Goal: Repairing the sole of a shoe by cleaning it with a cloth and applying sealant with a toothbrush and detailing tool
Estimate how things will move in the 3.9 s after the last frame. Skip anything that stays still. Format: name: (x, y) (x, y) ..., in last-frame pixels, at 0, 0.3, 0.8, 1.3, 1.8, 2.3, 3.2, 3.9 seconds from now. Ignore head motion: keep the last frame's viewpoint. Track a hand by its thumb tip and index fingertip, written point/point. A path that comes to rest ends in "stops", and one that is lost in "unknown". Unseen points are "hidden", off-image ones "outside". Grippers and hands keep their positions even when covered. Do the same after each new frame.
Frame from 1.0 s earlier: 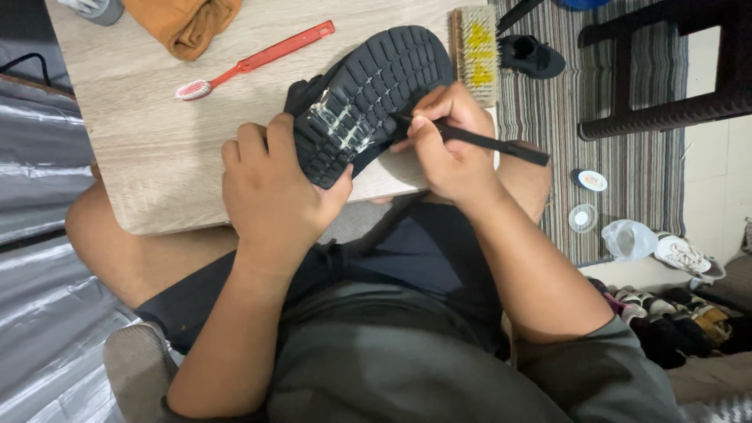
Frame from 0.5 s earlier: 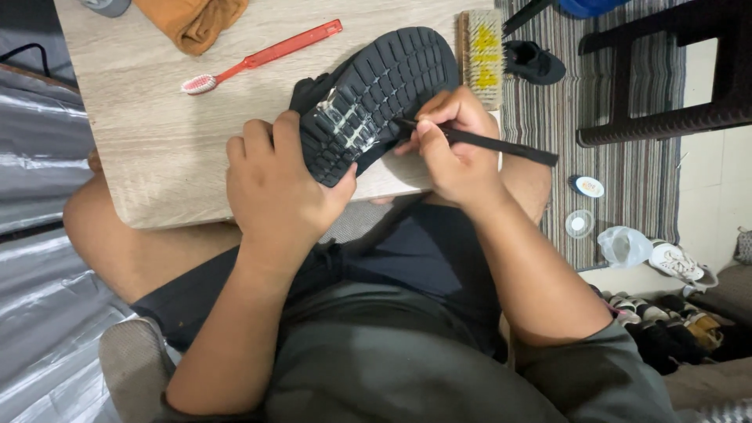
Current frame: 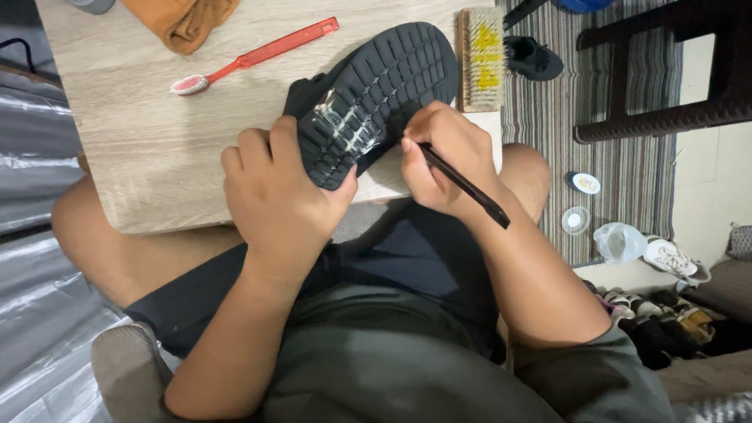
black shoe: (371, 103) (371, 104) (365, 118) (363, 125) (359, 124) (362, 129) stops
thin black detailing tool: (458, 181) (464, 158) (488, 115) (471, 143) (469, 126) (449, 141) (443, 145) (454, 137)
left hand: (347, 167)/(288, 126) (345, 164)/(287, 126) (397, 210)/(300, 147) (367, 24)/outside (385, 41)/outside (388, 46)/outside stops
right hand: (409, 138)/(415, 141) (410, 128)/(419, 139) (429, 105)/(439, 112) (429, 117)/(435, 113) (417, 107)/(426, 104) (403, 114)/(410, 119) (399, 114)/(408, 120) (405, 112)/(416, 121)

